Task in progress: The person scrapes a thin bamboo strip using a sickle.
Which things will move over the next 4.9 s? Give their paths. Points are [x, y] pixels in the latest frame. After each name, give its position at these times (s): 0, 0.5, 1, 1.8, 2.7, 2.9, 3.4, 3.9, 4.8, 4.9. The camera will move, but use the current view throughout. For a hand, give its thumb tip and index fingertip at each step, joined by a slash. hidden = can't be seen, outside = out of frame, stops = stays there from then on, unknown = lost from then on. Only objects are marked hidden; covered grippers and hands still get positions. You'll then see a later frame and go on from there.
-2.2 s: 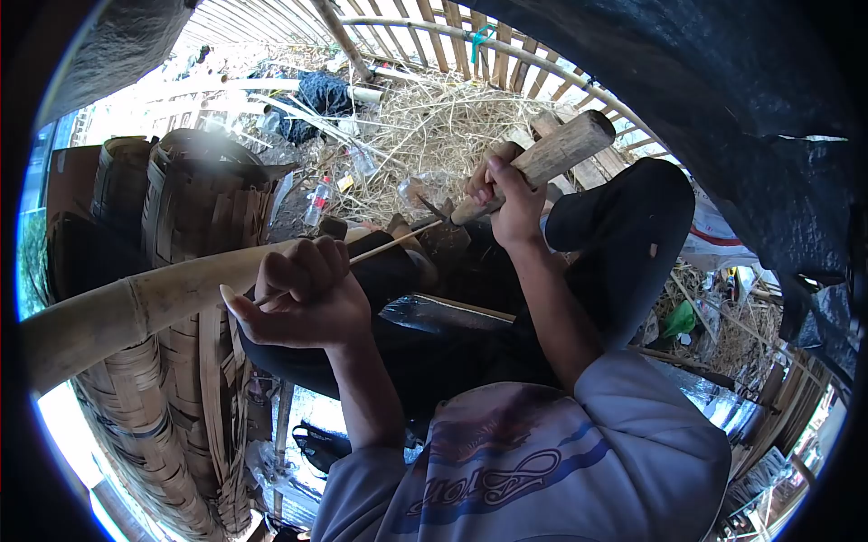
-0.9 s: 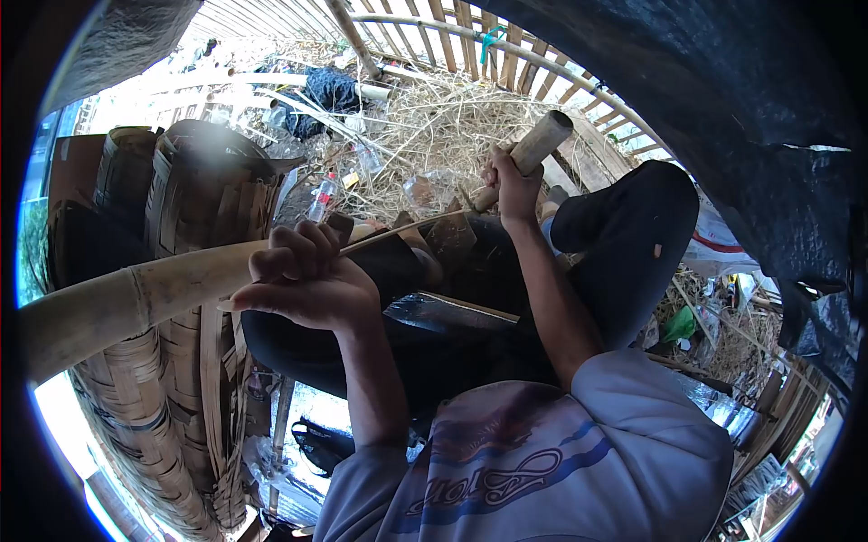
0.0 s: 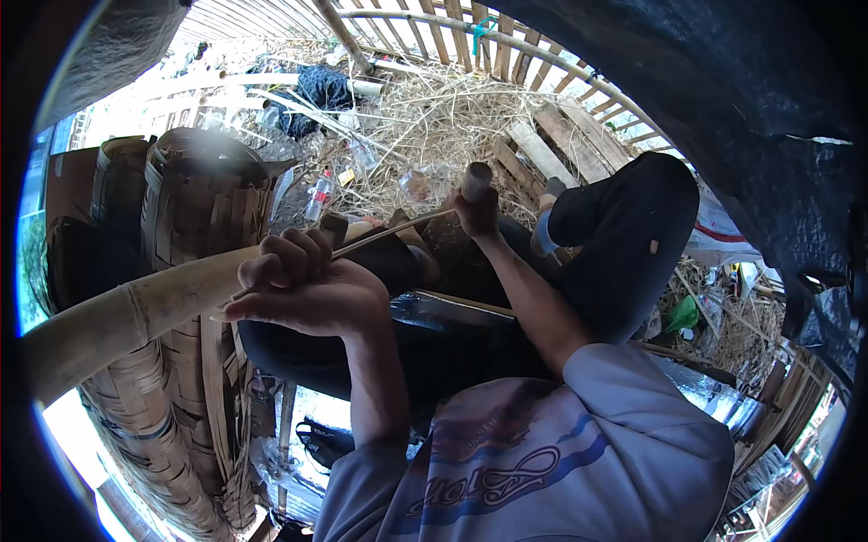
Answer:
wooden-handled sickle: [472, 194] [479, 191] [485, 195] [482, 226] [520, 200] [513, 203] [497, 197] [500, 208] stops
thin bamboo strip: [361, 243] [357, 246] [363, 247] [354, 236] [416, 216] [419, 220] [414, 229] [407, 227] [429, 235] [426, 234]
left hand: [224, 324]/[285, 281] [227, 324]/[288, 280] [229, 324]/[289, 285] [310, 235]/[366, 248] [222, 314]/[316, 285] [233, 328]/[330, 300] [274, 370]/[356, 325] [273, 360]/[355, 320] [285, 344]/[369, 313] [288, 352]/[370, 317]
right hand: [453, 185]/[460, 192] [467, 171]/[472, 181] [467, 191]/[470, 204] [469, 239]/[479, 225] [526, 175]/[532, 177] [522, 179]/[526, 181] [478, 190]/[486, 192] [491, 202]/[493, 202] [483, 206]/[486, 206] [489, 201]/[490, 206]

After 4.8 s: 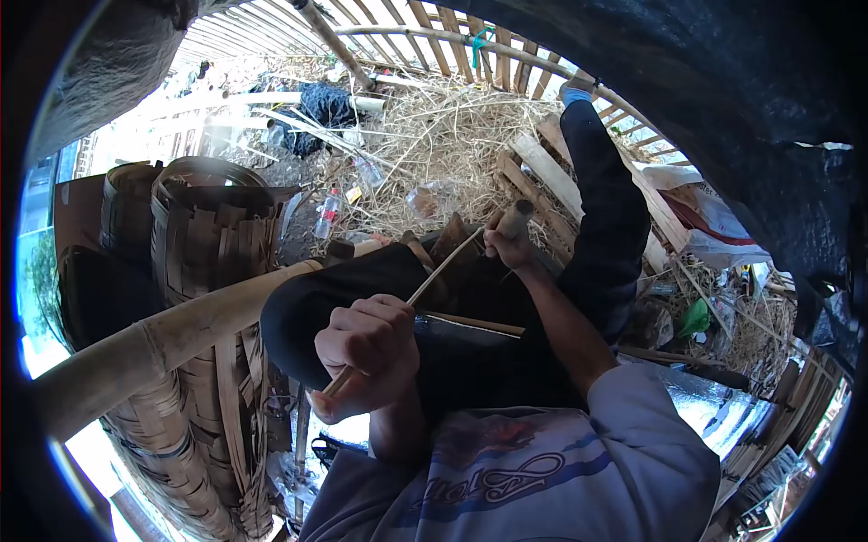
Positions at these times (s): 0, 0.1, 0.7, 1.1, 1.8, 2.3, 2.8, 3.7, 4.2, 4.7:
wooden-handled sickle: [505, 230] [505, 231] [528, 229] [530, 227] [559, 229] [556, 232] [553, 245] [586, 265] [546, 247] [518, 235]
thin bamboo strip: [418, 293] [415, 291] [405, 301] [412, 275] [319, 309] [302, 323] [367, 348] [412, 329] [373, 375] [402, 376]
left hand: [290, 402]/[366, 365] [294, 408]/[367, 368] [277, 414]/[349, 370] [323, 282]/[372, 309] unknown
right hand: [485, 230]/[489, 230] [490, 226]/[492, 231] [527, 211]/[528, 215] [531, 203]/[535, 207] [575, 197]/[579, 196] [568, 201]/[571, 201] [565, 212]/[568, 215] [620, 228]/[630, 231] [561, 198]/[567, 202] [537, 193]/[542, 200]

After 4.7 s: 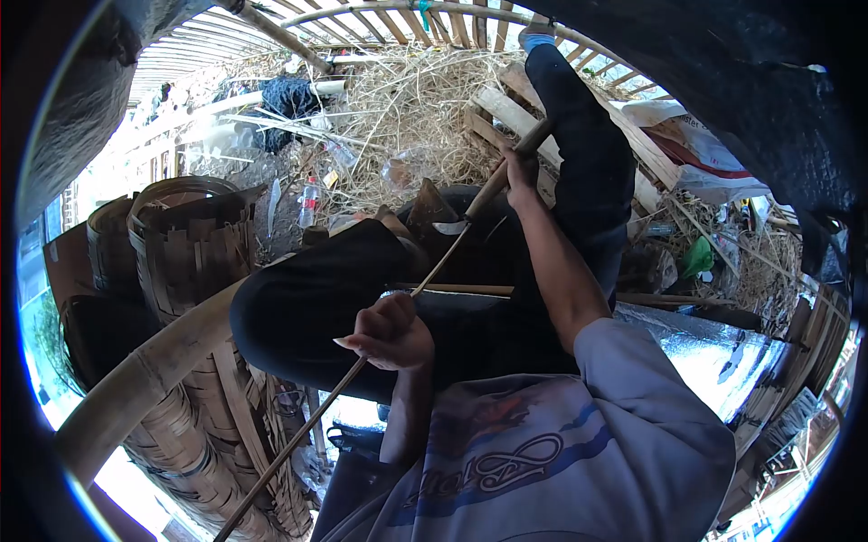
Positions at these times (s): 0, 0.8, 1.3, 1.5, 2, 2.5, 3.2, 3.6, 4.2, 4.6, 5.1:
wooden-handled sickle: [490, 191] [496, 205] [499, 213] [504, 206] [501, 210] [507, 209] [505, 217] [501, 225] [497, 228] [504, 228] [495, 231]
thin bamboo strip: [361, 362] [359, 349] [354, 343] stops
left hand: [340, 340]/[383, 337] [342, 332]/[388, 325] [337, 323]/[381, 320] [338, 323]/[383, 321] [337, 322]/[381, 320] [335, 320]/[379, 319] [331, 316]/[377, 318] [334, 311]/[378, 314] unknown
right hand: [503, 145]/[510, 151] [516, 158]/[517, 170] [520, 163]/[522, 175] [533, 162]/[531, 174] [526, 160]/[524, 174] [533, 164]/[529, 176] [535, 174]/[529, 186] [534, 176]/[523, 191] [532, 177]/[519, 194] [541, 182]/[530, 197] [526, 181]/[514, 196]

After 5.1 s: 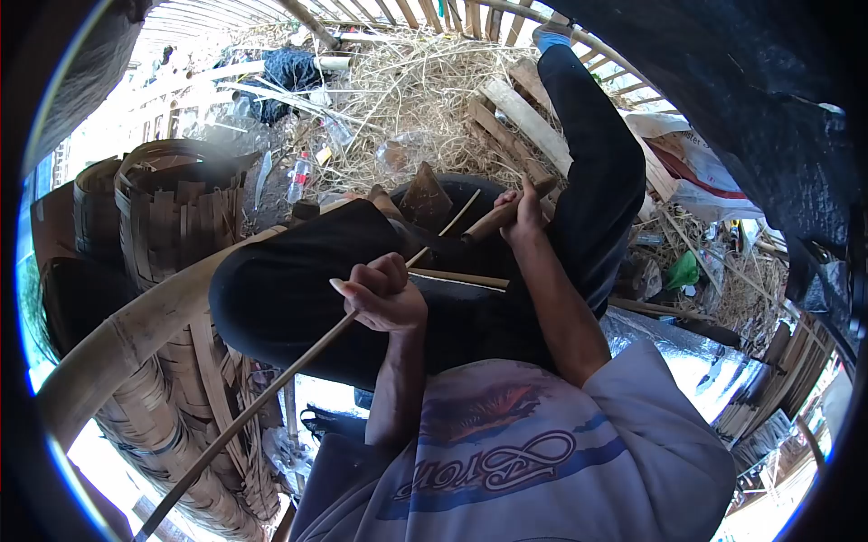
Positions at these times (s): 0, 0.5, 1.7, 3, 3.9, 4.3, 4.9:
wooden-handled sickle: [491, 221] [493, 221] [500, 224] [482, 236] [513, 178] [520, 181] [510, 187]
right hand: [528, 175]/[514, 188] [536, 181]/[522, 195] [539, 182]/[526, 195] [517, 194]/[510, 204] [573, 154]/[556, 160] [571, 147]/[563, 156] [557, 151]/[540, 163]

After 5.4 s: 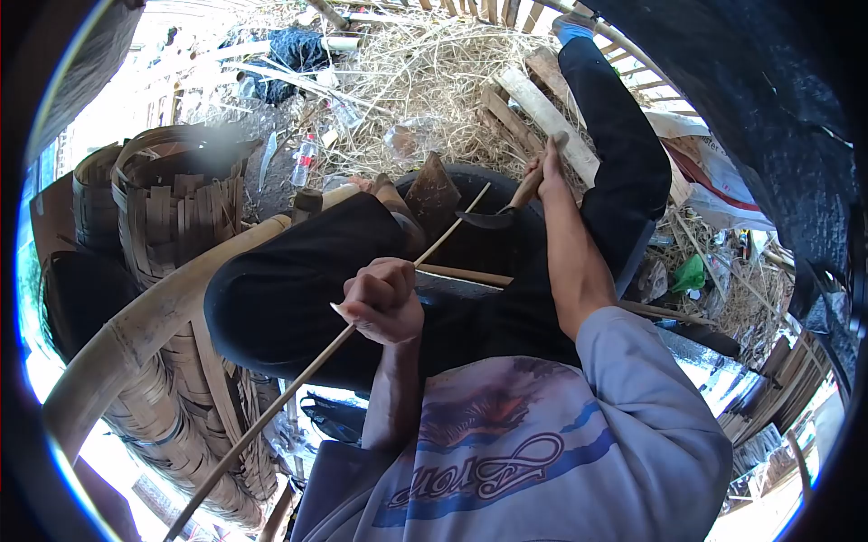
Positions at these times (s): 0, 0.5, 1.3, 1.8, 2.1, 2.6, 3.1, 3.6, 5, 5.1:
wooden-handled sickle: [525, 191] [520, 194] [518, 196] [519, 194] [527, 189] [528, 191] [521, 197] [513, 203] [516, 210] [509, 203]
thin bamboo strip: [350, 328] [351, 330] [351, 336] [342, 333] [323, 328] [321, 323] [325, 322] [329, 321] stops
left hand: [336, 312]/[382, 305] [337, 311]/[384, 307] [336, 319]/[381, 312] [322, 312]/[371, 307] [298, 309]/[348, 303] [297, 304]/[347, 299] unknown
right hand: [566, 145]/[547, 159] [566, 155]/[550, 167] [558, 158]/[540, 174] [580, 172]/[568, 174] [588, 176]/[583, 173] [588, 171]/[578, 171] [583, 168]/[564, 174] [578, 166]/[556, 175] [574, 172]/[551, 176] [571, 172]/[548, 177]

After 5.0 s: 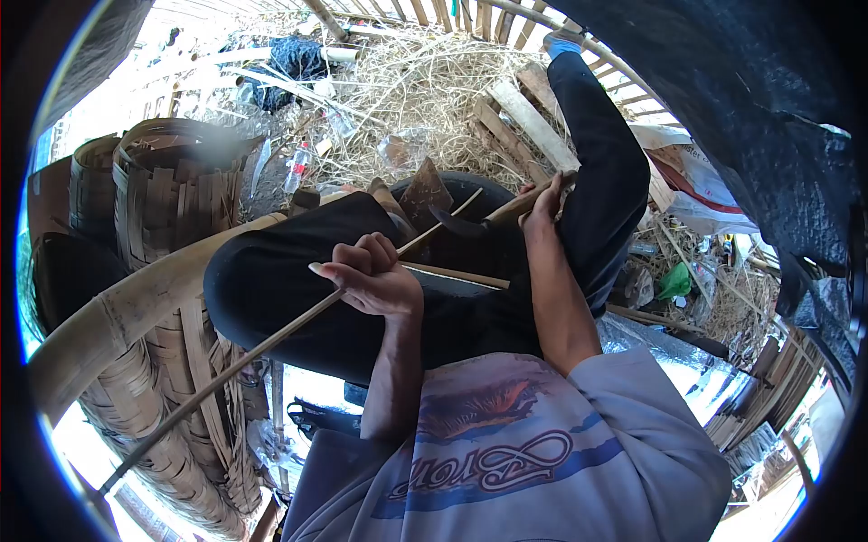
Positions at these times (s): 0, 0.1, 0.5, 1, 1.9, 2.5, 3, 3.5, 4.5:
right hand: [563, 175]/[541, 180] [560, 175]/[538, 181] [554, 176]/[534, 181] [550, 178]/[530, 181] [552, 178]/[536, 182] [550, 178]/[537, 184] [550, 180]/[534, 183] [555, 185]/[540, 188] [551, 189]/[536, 191]

